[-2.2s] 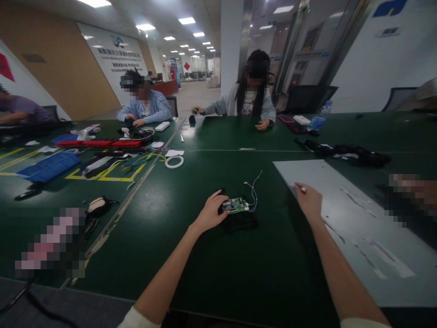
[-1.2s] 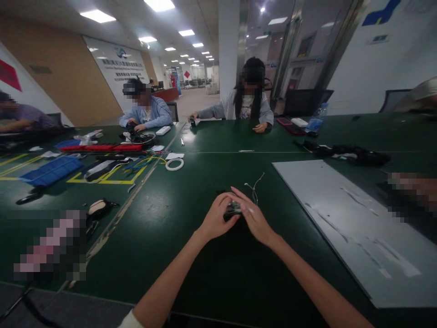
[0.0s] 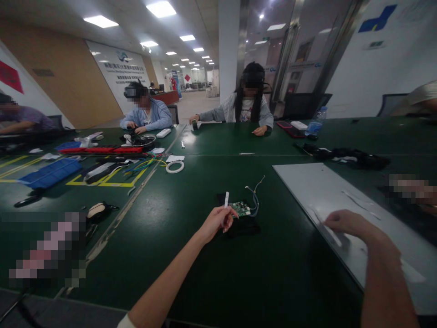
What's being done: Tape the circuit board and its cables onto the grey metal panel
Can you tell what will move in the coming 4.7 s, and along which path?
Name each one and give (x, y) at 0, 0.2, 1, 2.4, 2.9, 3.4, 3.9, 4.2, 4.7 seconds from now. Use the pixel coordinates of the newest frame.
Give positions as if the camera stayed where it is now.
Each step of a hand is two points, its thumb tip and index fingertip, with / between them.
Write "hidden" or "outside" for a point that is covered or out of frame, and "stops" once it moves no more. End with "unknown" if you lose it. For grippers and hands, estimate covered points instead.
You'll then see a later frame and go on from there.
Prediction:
grey metal panel: (350, 229) (350, 229) (350, 229) (350, 229) (350, 229) (350, 229) (344, 227) (338, 230) (311, 222)
white tape strip: (227, 200) (227, 201) (220, 206) (219, 206) (218, 205) (215, 204) (200, 197) (195, 197) (193, 195)
white tape strip: (326, 228) (320, 225) (226, 205) (221, 203) (220, 201) (219, 197) (206, 192) (201, 194) (204, 190)
white tape strip: (360, 204) (360, 204) (360, 204) (353, 203) (264, 186) (233, 214) (218, 204) (213, 203) (210, 205)
left hand: (231, 206)/(237, 217) (230, 206)/(237, 217) (230, 206)/(240, 216) (232, 210)/(239, 216) (233, 213)/(239, 213) (227, 204)/(239, 205) (210, 193)/(221, 194) (207, 194)/(214, 193) (209, 195)/(212, 195)
right hand: (325, 214)/(334, 220) (301, 207)/(303, 209) (231, 215)/(228, 198) (357, 206)/(359, 208) (278, 192)/(276, 189) (242, 208)/(238, 195) (286, 199)/(293, 192) (274, 202)/(282, 192) (259, 211)/(258, 200)

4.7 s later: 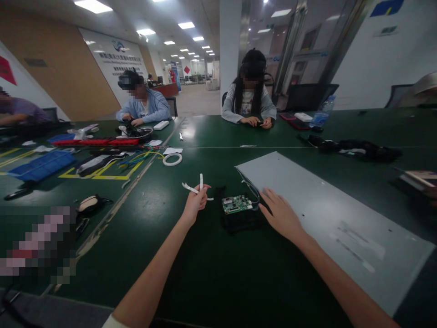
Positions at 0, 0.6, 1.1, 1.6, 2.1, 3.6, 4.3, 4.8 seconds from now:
green circuit board on black bracket with cables: (238, 206) (238, 206) (229, 218) (228, 233) (229, 231) (239, 229) stops
grey metal panel: (320, 217) (309, 216) (297, 212) (295, 219) (294, 225) (261, 227) stops
white tape strip: (190, 188) (206, 203) (208, 195) (213, 201) (190, 198) (215, 199) (209, 198) (204, 205)
white tape strip: (201, 181) (213, 183) (213, 187) (217, 196) (208, 181) (224, 190) (216, 186) (214, 185)
left hand: (208, 188)/(211, 188) (210, 194)/(213, 195) (214, 199)/(210, 193) (213, 205)/(210, 201) (203, 191)/(203, 186) (221, 198)/(222, 196) (215, 200)/(219, 197) (214, 197)/(218, 199)
right hand: (261, 206)/(260, 194) (250, 214)/(252, 198) (246, 229)/(244, 205) (246, 236)/(241, 211) (250, 253)/(240, 223) (245, 274)/(225, 262) (249, 266)/(231, 240) (256, 234)/(246, 213)

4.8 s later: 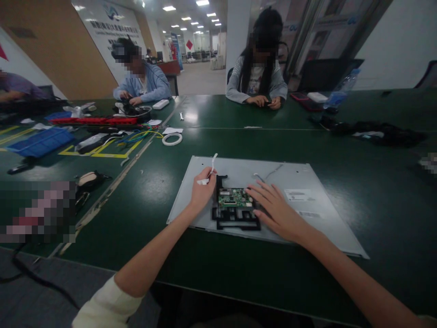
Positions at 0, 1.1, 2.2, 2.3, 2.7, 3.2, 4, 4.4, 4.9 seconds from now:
green circuit board on black bracket with cables: (235, 200) (235, 200) (242, 196) (242, 196) (242, 196) (244, 193) (249, 184) (252, 182) (252, 181)
white tape strip: (203, 182) (204, 184) (196, 180) (195, 179) (191, 179) (190, 178) (189, 178) (189, 177) (195, 179)
white tape strip: (214, 162) (218, 164) (222, 165) (221, 164) (216, 162) (217, 162) (218, 163) (218, 163) (220, 167)
right hand: (255, 212)/(245, 191) (251, 233)/(238, 206) (259, 224)/(246, 203) (259, 225)/(246, 203) (257, 223)/(246, 201) (263, 209)/(251, 188) (257, 200)/(261, 189) (264, 194)/(266, 184) (278, 181)/(271, 162)

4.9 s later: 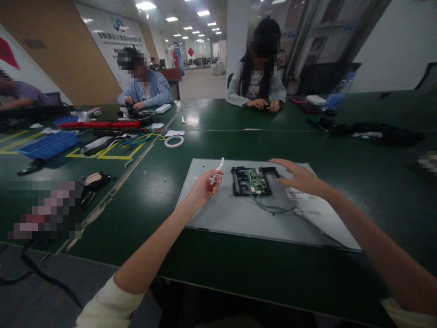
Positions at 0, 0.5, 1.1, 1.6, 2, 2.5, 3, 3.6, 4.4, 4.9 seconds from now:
white tape strip: (196, 178) (196, 178) (196, 178) (191, 176) (191, 176) (192, 177) (191, 176) (187, 174) (167, 168) (160, 166)
white tape strip: (220, 166) (219, 165) (218, 165) (216, 163) (215, 164) (216, 164) (216, 163) (212, 161) (192, 150) (183, 147)
left hand: (218, 171)/(223, 175) (218, 172)/(222, 174) (218, 171)/(222, 173) (215, 169)/(219, 171) (215, 169)/(219, 171) (215, 170)/(220, 172) (215, 170)/(219, 171) (211, 167)/(215, 169) (193, 158)/(196, 158) (185, 157)/(187, 156)
right hand: (277, 180)/(271, 161) (278, 183)/(268, 174) (283, 187)/(274, 175) (274, 194)/(269, 180) (268, 204)/(269, 194) (263, 213)/(265, 199) (262, 213)/(263, 210) (253, 218)/(245, 220) (233, 207)/(220, 203) (215, 203)/(215, 204)

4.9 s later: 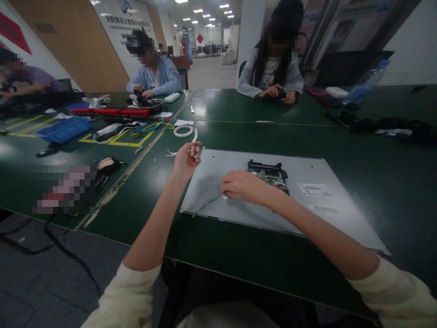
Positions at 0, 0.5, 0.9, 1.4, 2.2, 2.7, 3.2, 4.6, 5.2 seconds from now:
white tape strip: (172, 154) (175, 155) (178, 155) (180, 156) (176, 155) (175, 155) (175, 156) (179, 157) (183, 158)
white tape strip: (195, 136) (196, 139) (200, 140) (202, 140) (196, 139) (195, 138) (198, 139) (201, 141) (205, 142)
left hand: (197, 146)/(199, 145) (200, 147)/(201, 147) (203, 149)/(204, 149) (205, 150)/(206, 151) (200, 148)/(201, 149) (199, 148)/(200, 148) (200, 148)/(201, 149) (204, 150)/(204, 151) (208, 152)/(208, 153)
right hand: (226, 194)/(225, 195) (223, 195)/(220, 195) (208, 216)/(202, 206) (190, 210)/(190, 212) (186, 214)/(188, 216) (183, 216)/(186, 216) (183, 215)/(186, 217) (266, 195)/(260, 176) (269, 197)/(265, 177)

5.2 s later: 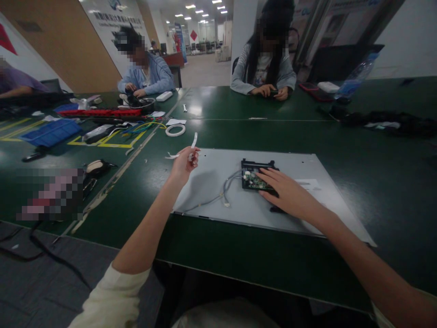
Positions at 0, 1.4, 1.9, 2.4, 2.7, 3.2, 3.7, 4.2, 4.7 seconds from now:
white tape strip: (172, 157) (189, 162) (212, 177) (223, 186) (222, 186) (239, 220) (248, 223) (246, 226) (256, 222)
white tape strip: (195, 140) (214, 149) (246, 165) (259, 185) (265, 184) (270, 196) (274, 197) (272, 195) (271, 196)
white tape strip: hidden (213, 163) (239, 190) (243, 202) (242, 201) hidden hidden hidden hidden
left hand: (197, 150)/(198, 151) (215, 160)/(218, 162) (242, 175)/(257, 171) (253, 188)/(264, 197) (253, 190)/(258, 198) (254, 200)/(256, 202) (254, 197)/(256, 178) (252, 198)/(266, 182) (248, 208)/(258, 198)
right hand: (260, 193)/(257, 174) (266, 194)/(266, 163) (267, 180)/(260, 167) (262, 186)/(255, 178) (268, 183)/(264, 183) (282, 193)/(284, 199) (289, 193)/(292, 200) (285, 190)/(289, 198) (283, 192)/(286, 199)

